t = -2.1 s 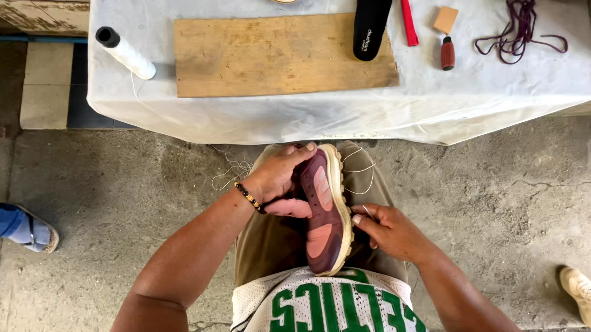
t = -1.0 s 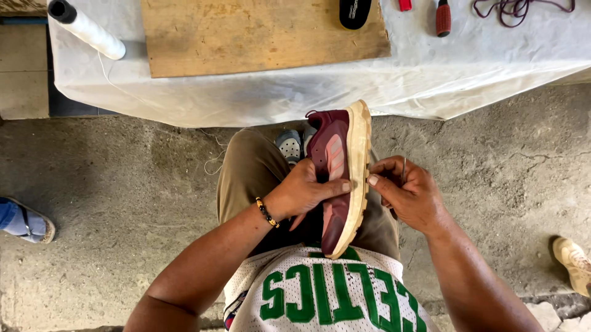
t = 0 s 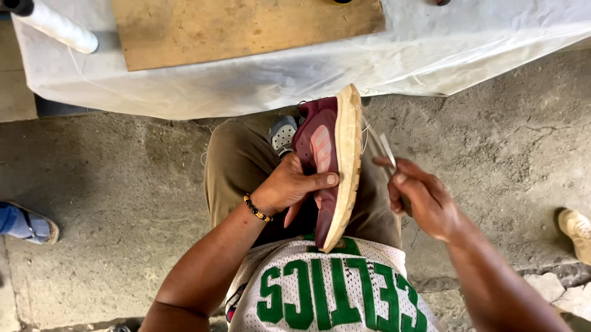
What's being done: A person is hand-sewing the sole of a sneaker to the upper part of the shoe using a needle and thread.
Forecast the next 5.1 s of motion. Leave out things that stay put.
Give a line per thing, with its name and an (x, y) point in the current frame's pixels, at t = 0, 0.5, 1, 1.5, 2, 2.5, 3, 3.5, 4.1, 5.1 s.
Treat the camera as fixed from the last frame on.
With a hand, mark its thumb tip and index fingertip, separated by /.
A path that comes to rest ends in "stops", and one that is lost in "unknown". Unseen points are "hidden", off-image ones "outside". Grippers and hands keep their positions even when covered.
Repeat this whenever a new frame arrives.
maroon and pink sneaker: (331, 164) (328, 162) (333, 163) (337, 164) (333, 162) (338, 160) (347, 172) (351, 171) (352, 176) (347, 172)
wooden-handled stitching awl: (396, 175) (396, 179) (397, 174) (399, 169) (382, 167) (398, 160) (403, 162) (391, 162) (388, 166) (408, 178)
white sewing thread: (365, 138) (365, 138) (365, 138) hidden hidden hidden (379, 162) (305, 141) hidden (390, 157)
left hand: (336, 179)/(335, 167) (331, 179)/(330, 172) (335, 182)/(335, 180) (341, 187)/(349, 175) (343, 184)/(350, 174) (340, 180)/(336, 181) (333, 158)/(340, 142) (284, 124)/(285, 128) (340, 179)/(344, 172) (338, 183)/(337, 155)
right hand: (396, 174)/(376, 175) (396, 189)/(381, 170) (412, 186)/(387, 167) (411, 175)/(388, 167) (389, 174)/(368, 164) (395, 167)/(375, 158) (403, 165)/(388, 154) (396, 165)/(382, 158) (381, 167)/(382, 177) (416, 156)/(403, 165)

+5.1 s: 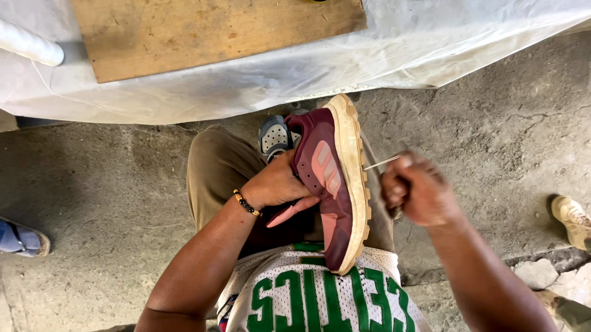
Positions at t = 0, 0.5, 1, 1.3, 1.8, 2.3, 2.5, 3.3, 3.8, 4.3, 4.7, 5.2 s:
maroon and pink sneaker: (334, 181) (326, 176) (323, 176) (327, 176) (324, 177) (325, 176) (325, 176) (325, 177) (322, 174) (334, 183) stops
wooden-handled stitching awl: (397, 184) (387, 172) (371, 170) (377, 176) (386, 177) (384, 171) (384, 172) (415, 176) (461, 138) (442, 152) (392, 160) (419, 143)
white sewing thread: (379, 163) (373, 170) (261, 132) (364, 169) (362, 165) (363, 166) (363, 168) (380, 159) (401, 122) (401, 112) (379, 128) (386, 116)
left hand: (325, 193)/(325, 163) (317, 196)/(314, 180) (236, 120)/(221, 139) (281, 127)/(278, 126) (321, 170)/(315, 166) (320, 172)/(320, 165) (320, 173)/(322, 165) (322, 172)/(322, 164) (303, 140)/(282, 134) (366, 145)/(361, 149) (363, 130)/(362, 132) (363, 142)/(355, 123)
right hand: (405, 161)/(392, 171) (356, 191)/(369, 184) (352, 186)/(364, 191) (369, 184)/(367, 180) (383, 179)/(374, 170) (382, 169)/(375, 165) (380, 169)/(372, 164) (416, 168)/(395, 170) (473, 116)/(450, 110) (447, 143)/(421, 121) (368, 167)/(366, 155) (396, 136)/(394, 138)

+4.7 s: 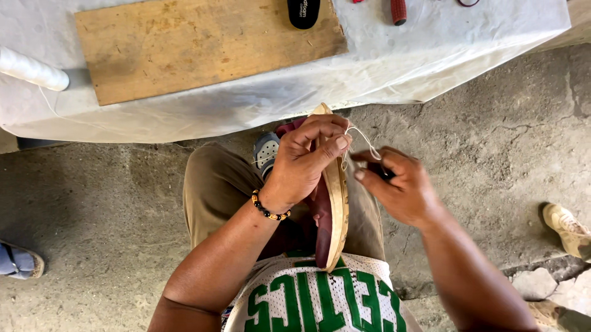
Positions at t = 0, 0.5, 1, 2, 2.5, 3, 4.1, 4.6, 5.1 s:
wooden-handled stitching awl: (377, 169) (398, 151) (436, 161) (371, 152) (495, 117) (370, 164) (401, 192) (368, 175) (372, 176)
white sewing thread: (362, 138) (367, 127) (384, 141) (353, 139) (399, 140) (352, 160) (355, 172) (354, 172) (353, 162)
left hand: (347, 140)/(346, 142) (347, 152)/(339, 134) (341, 160)/(344, 148) (348, 150)/(348, 145) (346, 157)/(347, 138) (275, 136)/(278, 129) (308, 152)/(307, 161) (280, 179)/(268, 187) (261, 156)/(252, 170)
right hand: (354, 176)/(352, 164) (376, 145)/(376, 147) (417, 161)/(404, 153) (356, 160)/(356, 163) (517, 72)/(511, 81) (353, 167)/(350, 151) (410, 173)/(399, 195) (339, 182)/(358, 183) (339, 181)/(352, 175)

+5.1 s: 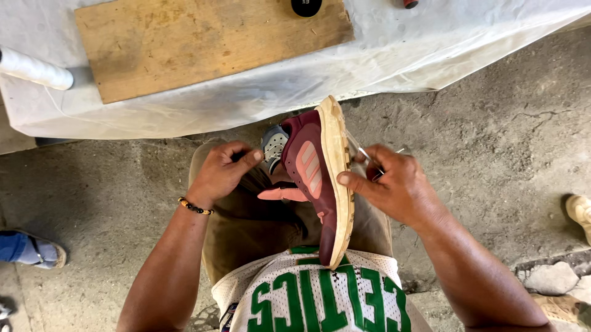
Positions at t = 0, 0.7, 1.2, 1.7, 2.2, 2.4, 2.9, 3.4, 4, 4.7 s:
maroon and pink sneaker: (320, 177) (321, 176) (318, 177) (318, 177) (325, 179) (323, 176) (323, 176) (324, 175) (332, 179) (332, 185)
wooden-handled stitching awl: (379, 170) (415, 191) (395, 194) (395, 195) (392, 187) (385, 184) (371, 184) (383, 175) (384, 173) (379, 183)
white sewing thread: (358, 155) (378, 166) (366, 182) (366, 181) (366, 182) (363, 181) (355, 181) (359, 170) (270, 157) (366, 182)
left hand: (264, 150)/(255, 164) (322, 196)/(333, 175) (316, 195)/(326, 175) (320, 196)/(329, 176) (336, 201)/(336, 193) (335, 199)/(331, 196) (338, 199)/(330, 203) (328, 198)/(292, 218) (255, 145)/(257, 155) (327, 175)/(331, 178)
right hand: (343, 176)/(357, 168) (414, 202)/(391, 175) (391, 200)/(373, 181) (395, 201)/(373, 180) (402, 195)/(378, 182) (397, 193)/(374, 180) (375, 187)/(354, 179) (376, 184)/(357, 162) (372, 175)/(369, 159) (366, 191)/(368, 192)

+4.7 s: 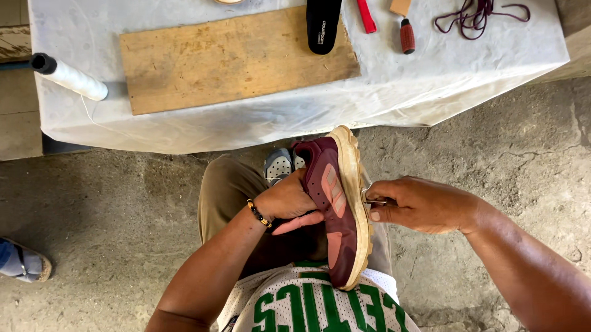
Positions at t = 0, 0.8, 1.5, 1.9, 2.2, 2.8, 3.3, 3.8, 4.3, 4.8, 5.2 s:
maroon and pink sneaker: (338, 203) (340, 205) (340, 206) (330, 201) (333, 202) (335, 202) (339, 201) (346, 202) (354, 209) stops
wooden-handled stitching awl: (380, 202) (397, 203) (415, 211) (382, 210) (386, 205) (389, 200) (404, 208) (436, 217) (434, 218) (431, 219) (424, 218)
white sewing thread: (369, 201) (374, 202) (384, 201) (280, 160) (375, 199) (369, 196) (377, 203) (391, 199) (415, 207) (394, 203) (392, 202)
left hand: (335, 192)/(337, 197) (338, 202)/(339, 193) (340, 209)/(332, 186) (264, 151)/(253, 164) (284, 153)/(271, 136) (364, 229)/(358, 177) (361, 227)/(355, 177) (369, 230)/(369, 182) (398, 199)/(401, 198) (393, 211)/(407, 184) (392, 187)/(408, 158)
right hand: (369, 209)/(370, 211) (371, 217)/(406, 215) (400, 209)/(396, 213) (352, 220)/(368, 218) (386, 210)/(378, 203) (391, 198)/(380, 192) (405, 213)/(393, 217) (411, 224)/(406, 204) (409, 218)/(404, 169) (404, 228)/(414, 162) (409, 242)/(410, 203)

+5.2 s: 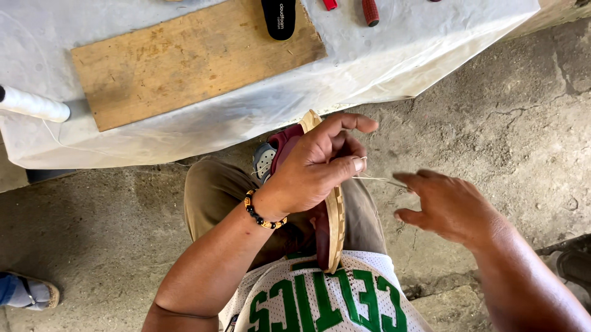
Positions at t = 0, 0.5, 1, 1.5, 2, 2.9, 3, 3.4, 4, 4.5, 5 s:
wooden-handled stitching awl: (408, 189) (431, 185) (498, 175) (487, 156) (409, 166) (414, 145) (386, 154) (369, 181) (354, 186) (349, 196) (350, 188)
white sewing thread: (371, 178) (389, 149) (415, 150) (403, 147) (372, 138) (367, 154) (354, 160) (345, 175) (342, 177) (336, 191) (341, 182)
left hand: (362, 163)/(374, 130) (360, 140)/(371, 113) (331, 139)/(338, 111) (368, 165)/(362, 170) (357, 135)/(367, 123) (249, 135)/(252, 149) (254, 134)/(259, 150) (305, 178)/(302, 173) (304, 177)/(304, 176) (284, 161)/(285, 175) (331, 171)/(321, 144)
right hand: (396, 216)/(393, 176) (425, 181)/(415, 124) (493, 169)/(518, 96) (448, 156)/(440, 117) (387, 166)/(372, 162) (409, 145)/(409, 118) (369, 159)/(372, 157) (355, 174)/(354, 187) (331, 195)/(353, 189) (331, 192)/(350, 207) (341, 191)/(346, 207)

